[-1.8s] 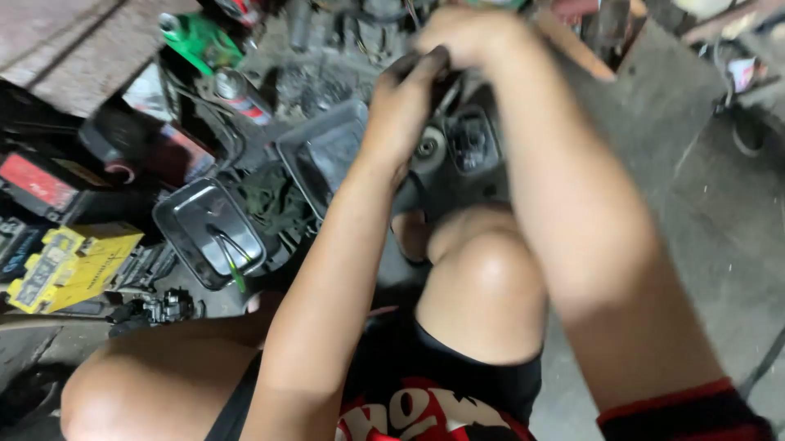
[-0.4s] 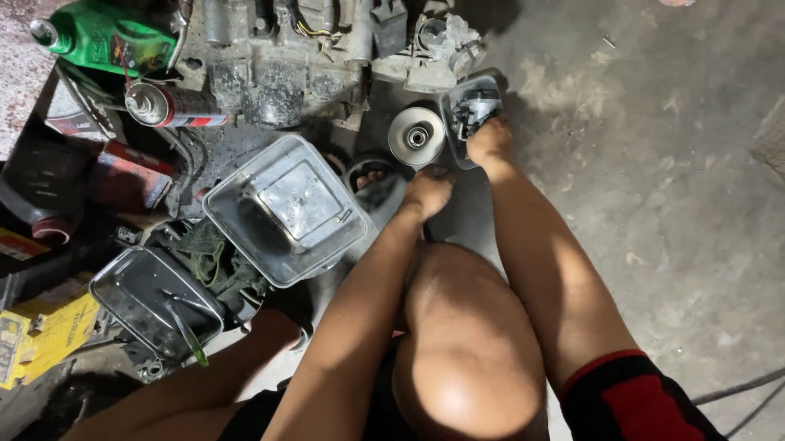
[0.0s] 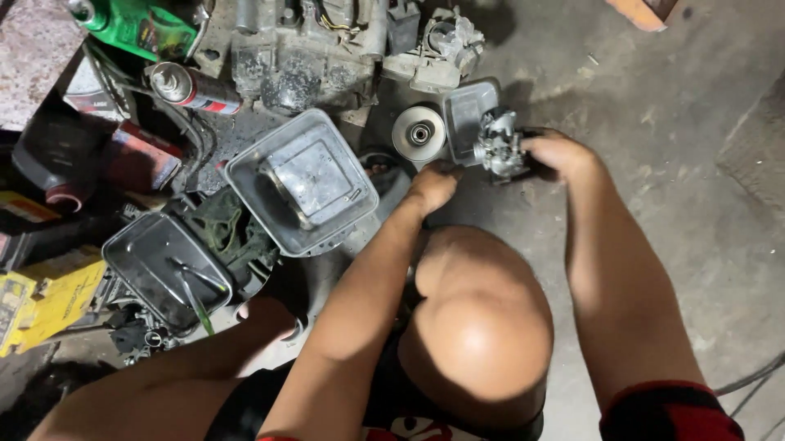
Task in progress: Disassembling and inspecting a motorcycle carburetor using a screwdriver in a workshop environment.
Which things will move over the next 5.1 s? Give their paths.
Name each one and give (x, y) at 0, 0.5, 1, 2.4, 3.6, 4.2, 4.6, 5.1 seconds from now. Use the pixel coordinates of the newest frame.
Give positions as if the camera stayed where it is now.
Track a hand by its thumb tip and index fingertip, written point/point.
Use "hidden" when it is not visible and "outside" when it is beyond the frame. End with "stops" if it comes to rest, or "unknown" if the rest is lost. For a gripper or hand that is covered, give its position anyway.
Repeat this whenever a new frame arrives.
silver carburetor with black cap: (500, 146) (447, 142) (334, 177) (327, 161) (285, 158) (299, 163) (326, 160) (344, 152)
left hand: (460, 167)/(451, 167) (419, 97)/(441, 91) (323, 198)/(313, 133) (292, 136)/(321, 127) (250, 136)/(279, 120) (261, 142)/(286, 133) (293, 138)/(313, 133) (298, 149)/(316, 127)
right hand: (512, 152)/(513, 154) (472, 153)/(450, 131) (352, 204)/(323, 133) (306, 178)/(324, 149) (391, 195)/(396, 182) (381, 134)/(372, 129) (332, 174)/(339, 119) (354, 161)/(360, 113)

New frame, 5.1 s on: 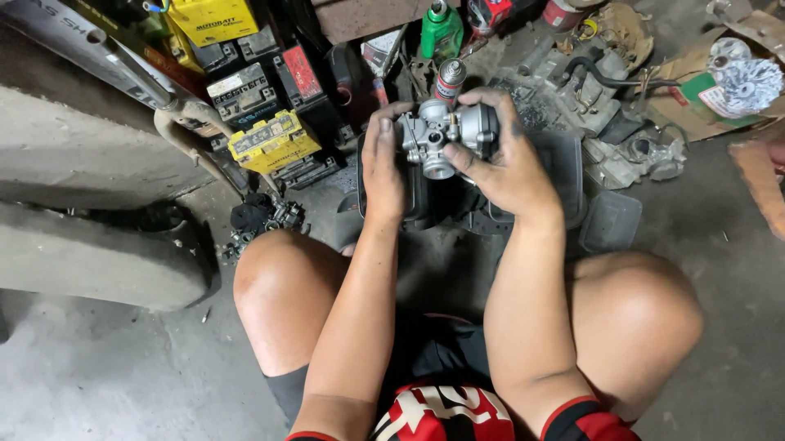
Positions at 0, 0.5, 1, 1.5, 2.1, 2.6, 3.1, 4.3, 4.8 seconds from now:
silver carburetor with black cap: (446, 137) (457, 154) (464, 131) (509, 112) (430, 139) (402, 130) (395, 135) (359, 131) (367, 132)
dark green rag: (460, 191) (460, 191) (460, 191) (460, 191) (460, 191) (460, 191) (460, 191) (480, 147) (518, 136)
left hand: (387, 123)/(409, 104) (423, 119)/(430, 116) (445, 167)/(417, 113) (339, 108)/(350, 101) (384, 118)/(408, 113) (357, 116)/(388, 104) (351, 119)/(383, 100) (316, 132)/(339, 106) (322, 132)/(346, 107)
right hand: (443, 148)/(463, 97) (451, 152)/(458, 99) (466, 124)/(496, 96) (498, 111)/(545, 67) (411, 157)/(447, 95) (400, 157)/(441, 89) (498, 127)/(505, 98) (505, 145)/(514, 134) (577, 139)/(588, 108)

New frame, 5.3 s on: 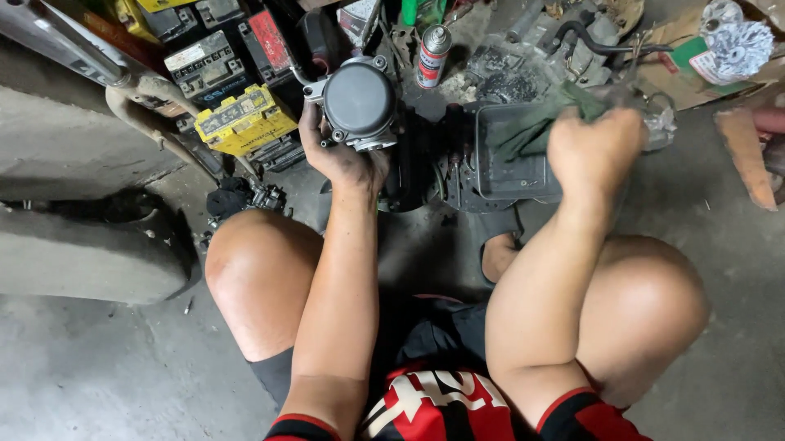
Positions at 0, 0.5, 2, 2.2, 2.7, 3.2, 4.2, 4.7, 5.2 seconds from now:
silver carburetor with black cap: (357, 104) (359, 104) (465, 98) (458, 103) (425, 92) (410, 90) (456, 89) (498, 92) (497, 90)
dark green rag: (546, 123) (491, 138) hidden hidden hidden hidden (439, 173) hidden hidden
left hand: (307, 105)/(336, 76) (315, 100)/(336, 80) (400, 89)/(432, 82) (392, 90)/(451, 107) (382, 96)/(420, 88) (374, 98)/(406, 79) (393, 112)/(411, 47) (394, 91)/(388, 132) (469, 157)/(447, 80)
right hand: (579, 114)/(585, 104) (484, 146)/(495, 156) (490, 96)/(512, 21) (486, 105)/(493, 21) (494, 74)/(467, 54) (472, 88)/(456, 67) (493, 94)/(470, 75) (597, 77)/(505, 39) (589, 77)/(522, 35)

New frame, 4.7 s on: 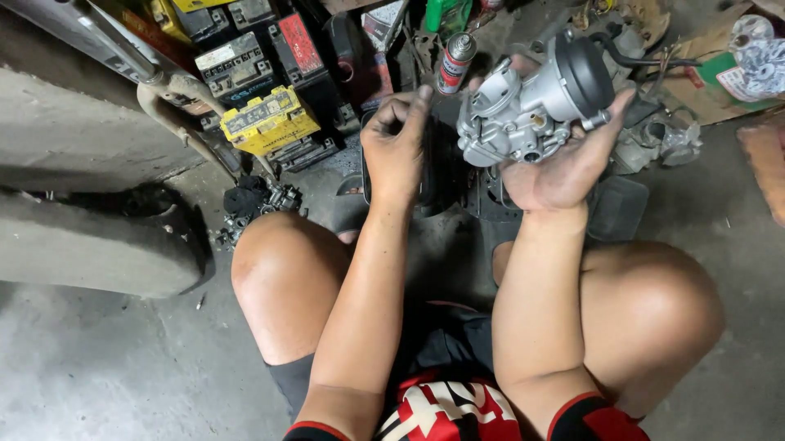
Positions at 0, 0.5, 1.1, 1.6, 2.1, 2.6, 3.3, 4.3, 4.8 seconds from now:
silver carburetor with black cap: (530, 104) (528, 102) (537, 108) (495, 135) (472, 134) (423, 113) (387, 123) (461, 95) (466, 139)
left hand: (422, 98)/(413, 138) (495, 167)/(478, 90) (426, 101)/(453, 106) (451, 110)/(468, 96) (422, 93)/(456, 102) (390, 90)/(407, 73) (343, 103)/(365, 71) (417, 141)/(412, 68) (420, 105)/(460, 106)
right hand: (633, 94)/(541, 52) (623, 93)/(557, 48) (609, 94)/(521, 65) (558, 102)/(489, 90) (527, 94)/(480, 89) (453, 109)/(456, 77) (467, 108)/(451, 91) (484, 101)/(527, 33) (481, 118)/(491, 76)

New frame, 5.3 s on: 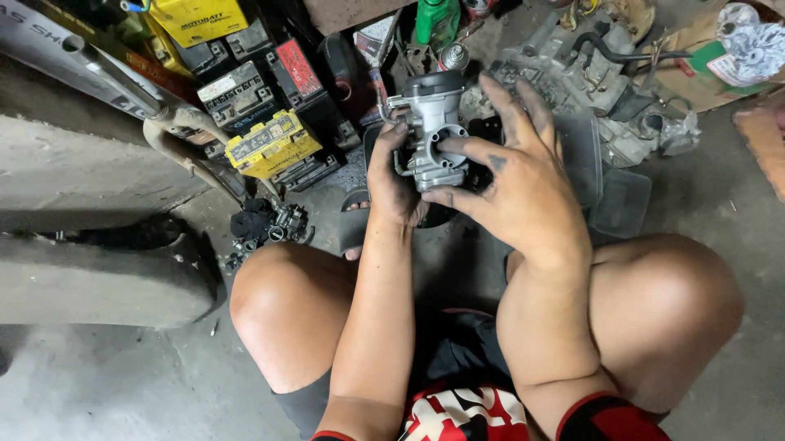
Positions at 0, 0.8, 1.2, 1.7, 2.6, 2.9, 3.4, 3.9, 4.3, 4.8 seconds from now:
silver carburetor with black cap: (432, 132) (425, 124) (428, 128) (422, 129) (429, 120) (433, 123) (441, 125) (442, 127) (420, 129) (438, 157)
left hand: (398, 131)/(412, 111) (391, 134)/(399, 116) (396, 138)/(406, 103) (379, 135)/(390, 113) (393, 130)/(405, 95) (398, 136)/(409, 102) (408, 136)/(419, 105) (410, 136)/(423, 105) (379, 136)/(387, 122) (382, 132)/(469, 121)
right hand: (435, 199)/(444, 148) (416, 201)/(435, 134) (423, 199)/(439, 142) (487, 136)/(495, 110) (427, 199)/(442, 133) (429, 197)/(451, 141) (433, 209)/(456, 141) (438, 213)/(458, 140) (475, 149)/(499, 121) (499, 128)/(496, 68)

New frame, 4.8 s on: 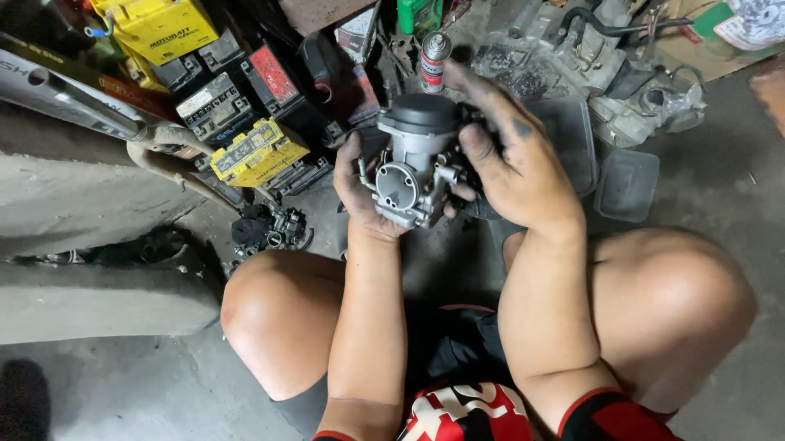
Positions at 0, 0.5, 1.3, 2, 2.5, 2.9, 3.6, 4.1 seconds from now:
silver carburetor with black cap: (413, 159) (435, 153) (415, 149) (403, 161) (402, 143) (408, 138) stops
left hand: (353, 139)/(442, 120) (382, 117)/(404, 136) (372, 145)/(424, 117) (354, 145)/(415, 152) (366, 107)/(402, 129) (366, 115)/(407, 128) (376, 112)/(409, 129) (373, 110)/(407, 132)
right hand: (458, 131)/(453, 67) (457, 125)/(454, 90) (469, 122)/(472, 115) (455, 153)/(456, 167) (435, 161)/(453, 141) (428, 171)/(450, 141) (434, 161)/(432, 118) (432, 169)/(431, 125)

